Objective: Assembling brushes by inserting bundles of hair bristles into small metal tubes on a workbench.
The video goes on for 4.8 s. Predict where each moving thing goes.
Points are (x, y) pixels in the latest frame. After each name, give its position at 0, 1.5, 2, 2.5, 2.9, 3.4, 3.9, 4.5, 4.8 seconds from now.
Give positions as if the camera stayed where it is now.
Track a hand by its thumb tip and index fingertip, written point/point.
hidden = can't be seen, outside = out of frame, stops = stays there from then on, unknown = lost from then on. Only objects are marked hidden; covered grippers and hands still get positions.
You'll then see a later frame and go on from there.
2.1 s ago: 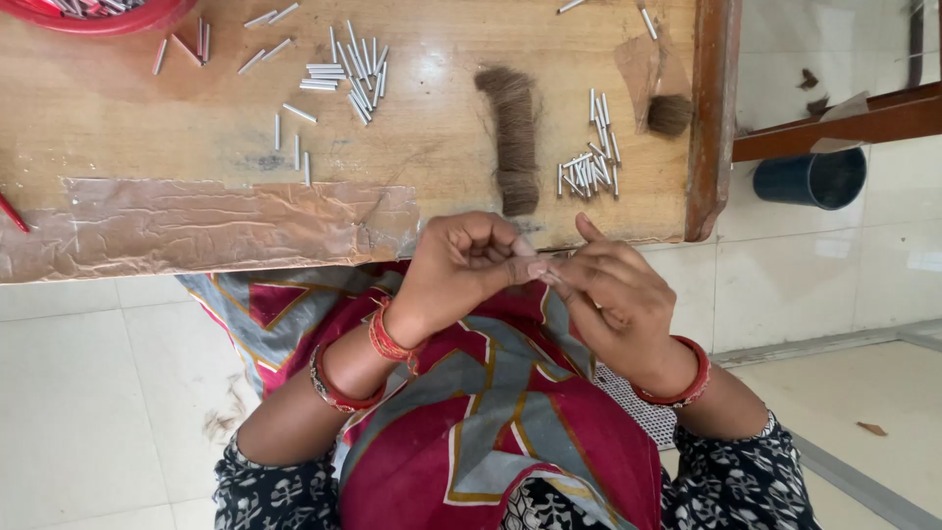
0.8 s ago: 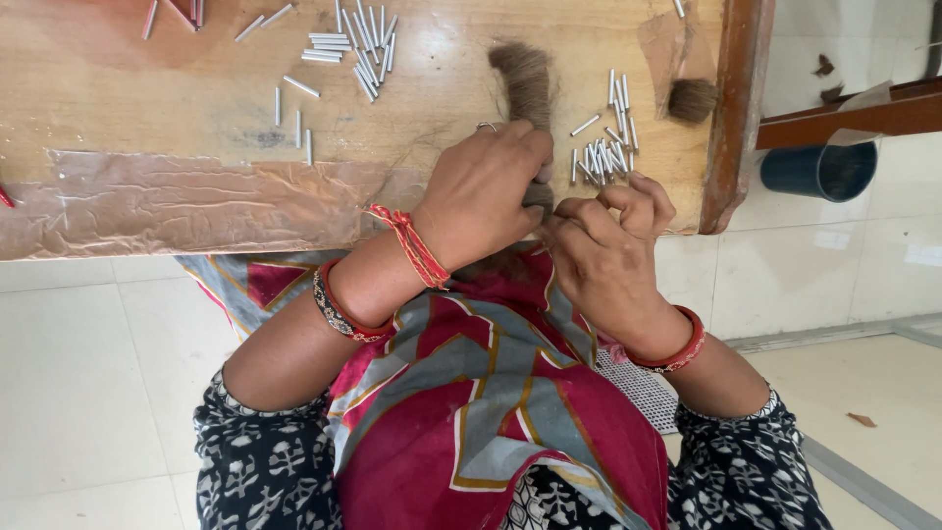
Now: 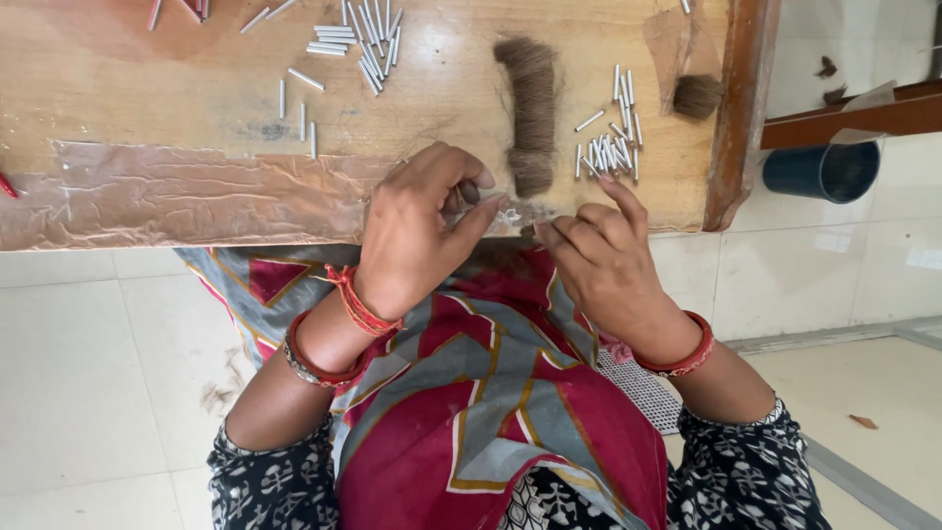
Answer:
small metal tube: hidden hidden (519, 214) (551, 286) (548, 278) (549, 273) (555, 277) hidden hidden
small tuft of brown bristles: (530, 233) (551, 257) (555, 261) (562, 286) (557, 284) hidden hidden hidden hidden
left hand: (497, 204)/(481, 181) (372, 84)/(372, 83) (506, 229)/(519, 206) (538, 271)/(538, 264) (529, 264)/(528, 251) (532, 266)/(528, 253) (535, 272)/(531, 259) (479, 190)/(482, 130) (504, 207)/(491, 129)
right hand: (557, 250)/(541, 225) (576, 266)/(563, 250) (574, 275)/(564, 265) (563, 288)/(565, 279) (557, 277)/(553, 261) (563, 282)/(556, 260) (559, 286)/(562, 261) (605, 200)/(632, 139) (597, 237)/(590, 125)

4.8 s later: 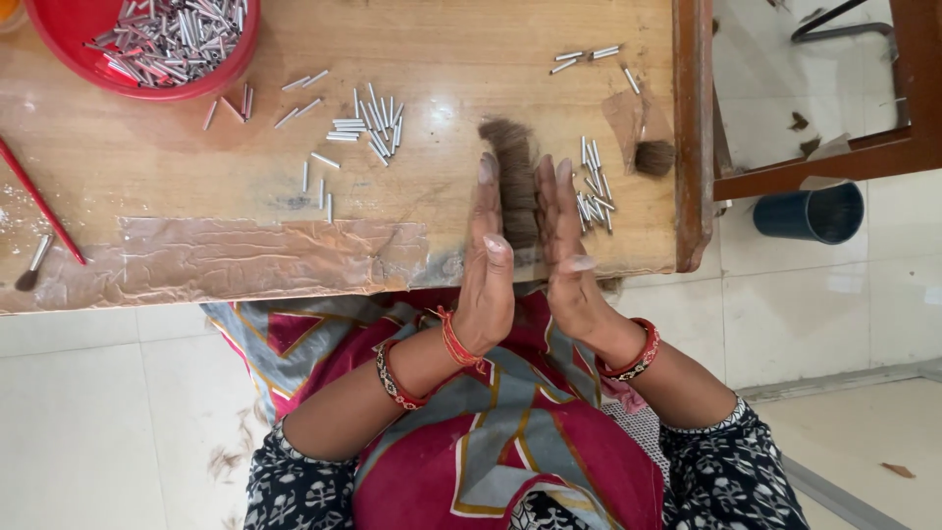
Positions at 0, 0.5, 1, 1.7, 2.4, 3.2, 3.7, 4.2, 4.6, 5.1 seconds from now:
small tuft of brown bristles: hidden hidden (522, 230) (553, 264) hidden hidden hidden hidden hidden hidden
left hand: (495, 238)/(481, 169) (514, 256)/(519, 204) (522, 247)/(522, 221) (505, 256)/(492, 203) (492, 290)/(487, 204) (516, 233)/(517, 188) (520, 243)/(522, 190) (518, 240)/(520, 190) (501, 234)/(491, 200) (503, 286)/(506, 276)
right hand: (579, 260)/(569, 162) (546, 255)/(539, 215) (541, 246)/(542, 229) (564, 278)/(569, 266) (596, 300)/(574, 189) (569, 273)/(538, 262) (537, 267)/(535, 258) (543, 274)/(538, 261) (538, 278)/(529, 260) (537, 293)/(531, 285)

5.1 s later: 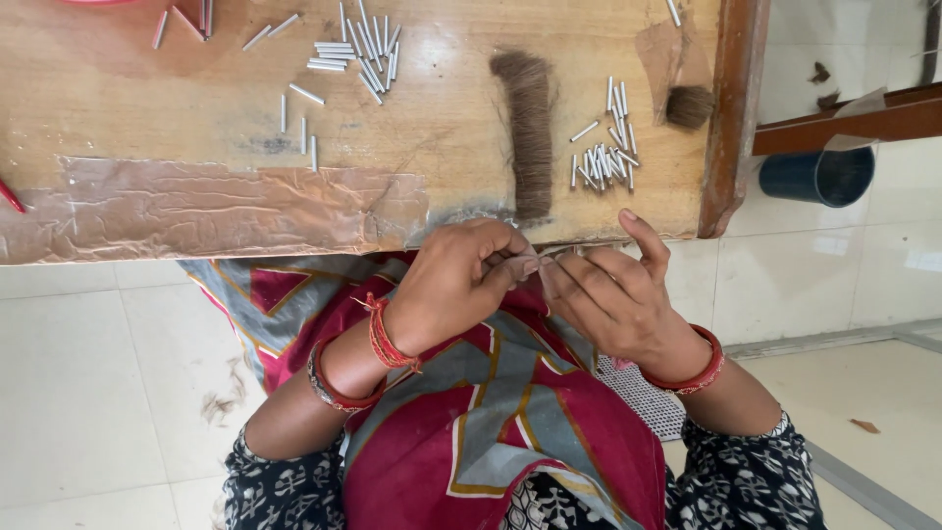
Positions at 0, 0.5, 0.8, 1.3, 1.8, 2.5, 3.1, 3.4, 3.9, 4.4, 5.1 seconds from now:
handful of metal tubes: hidden hidden hidden hidden outside outside (356, 99) (354, 102) (352, 95) (339, 121) (339, 121)
small tuft of brown bristles: (537, 261) (539, 262) (549, 262) (562, 266) (566, 264) (591, 281) (592, 272) (594, 273) (582, 267) (587, 268) (555, 273)
left hand: (518, 267)/(522, 256) (535, 270)/(536, 267) (437, 156)/(429, 133) outside outside outside (441, 115)/(418, 83) (443, 119)/(416, 85) (403, 86)/(403, 23) (476, 77)/(463, 58) (525, 265)/(525, 249)
right hand: (553, 275)/(549, 267) (566, 279)/(552, 261) (582, 266)/(568, 251) (578, 264)/(572, 248) (586, 265)/(580, 251) (611, 275)/(606, 258) (611, 266)/(606, 251) (611, 273)/(608, 256) (603, 269)/(599, 259) (600, 277)/(598, 266) (569, 280)/(570, 274)

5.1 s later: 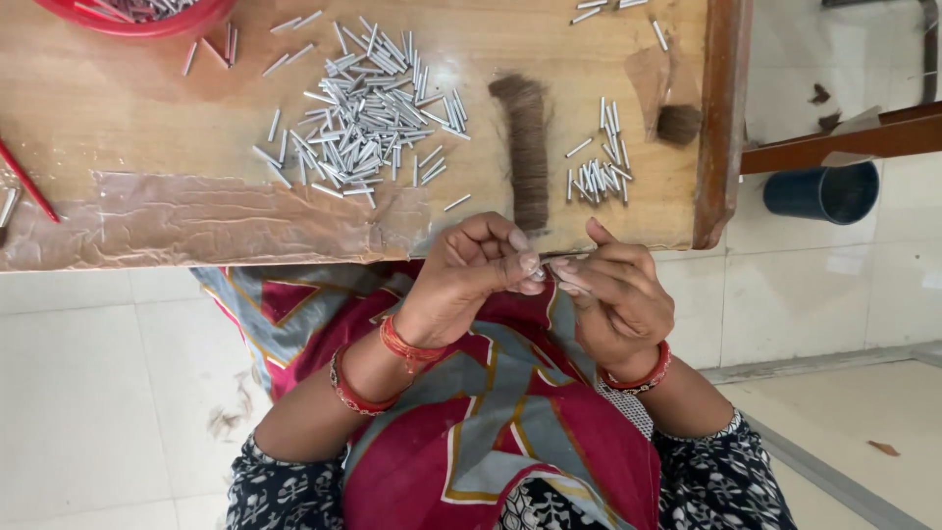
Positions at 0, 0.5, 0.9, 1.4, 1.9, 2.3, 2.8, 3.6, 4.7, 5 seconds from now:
small metal tube: (536, 274) (542, 284) (542, 282) (543, 275) (544, 281) (560, 237) hidden hidden hidden hidden
left hand: (521, 259)/(520, 245) (526, 268)/(523, 260) (523, 269)/(518, 263) (523, 267)/(517, 257) (526, 273)/(517, 257) (534, 245)/(535, 224) (524, 216)/(529, 206) (533, 229)/(529, 208) (522, 273)/(516, 257) (531, 275)/(524, 282)
right hand: (562, 274)/(563, 267) (554, 284)/(559, 274) (545, 284)/(547, 273) (551, 277)/(548, 257) (553, 289)/(549, 268) (573, 257)/(566, 243) (581, 259)/(546, 235) (550, 249)/(545, 239) (548, 283)/(544, 269) (544, 290)/(546, 262)

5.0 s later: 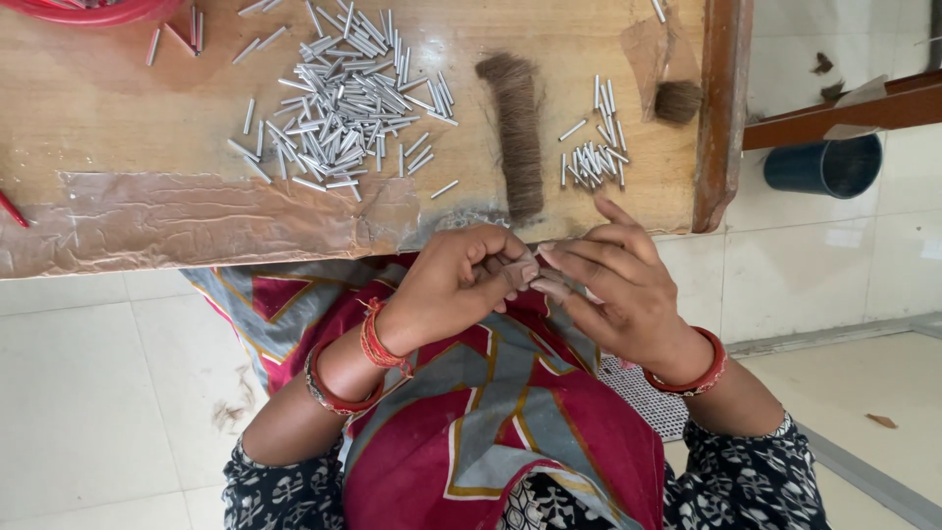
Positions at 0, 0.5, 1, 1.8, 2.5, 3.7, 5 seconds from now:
small metal tube: (443, 188) (489, 218) (539, 249) (547, 287) (549, 277) hidden hidden
small tuft of brown bristles: (536, 266) (549, 260) (553, 256) (557, 292) hidden hidden hidden
left hand: (529, 269)/(523, 276) (509, 244)/(502, 232) (527, 263)/(545, 232) (530, 274)/(532, 265) (528, 274)/(523, 263) (517, 210)/(523, 197) (522, 198)/(520, 174)
right hand: (543, 284)/(545, 255) (569, 273)/(557, 260) (570, 277)/(561, 266) (557, 288)/(558, 277) (551, 281)/(556, 247) (575, 252)/(540, 236) (540, 247)/(541, 234)

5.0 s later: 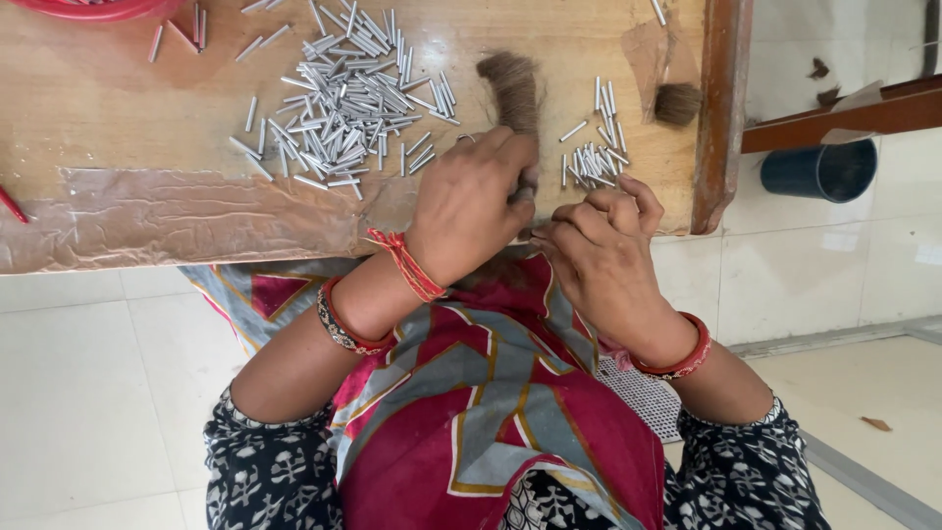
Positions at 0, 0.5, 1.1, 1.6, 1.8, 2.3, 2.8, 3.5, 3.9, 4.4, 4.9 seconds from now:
small tuft of brown bristles: hidden (522, 242) (528, 256) (521, 250) (536, 250) (540, 248) (544, 273) (539, 271) hidden hidden hidden
left hand: (523, 196)/(520, 172) (492, 235)/(480, 221) (517, 257)/(512, 251) (519, 261)/(522, 260) (477, 215)/(470, 206) (464, 182)/(462, 167) (516, 258)/(514, 249) (514, 254)/(511, 244) (512, 253)/(507, 239) (518, 260)/(511, 246) (515, 266)/(508, 254)
right hand: (541, 246)/(541, 233) (538, 249)/(534, 234) (537, 278)/(536, 249) (552, 260)/(533, 246) (561, 257)/(546, 244) (564, 256)/(552, 237) (554, 277)/(552, 265) (541, 268)/(539, 254) (545, 263)/(538, 243) (546, 275)/(539, 250) (548, 278)/(539, 253)

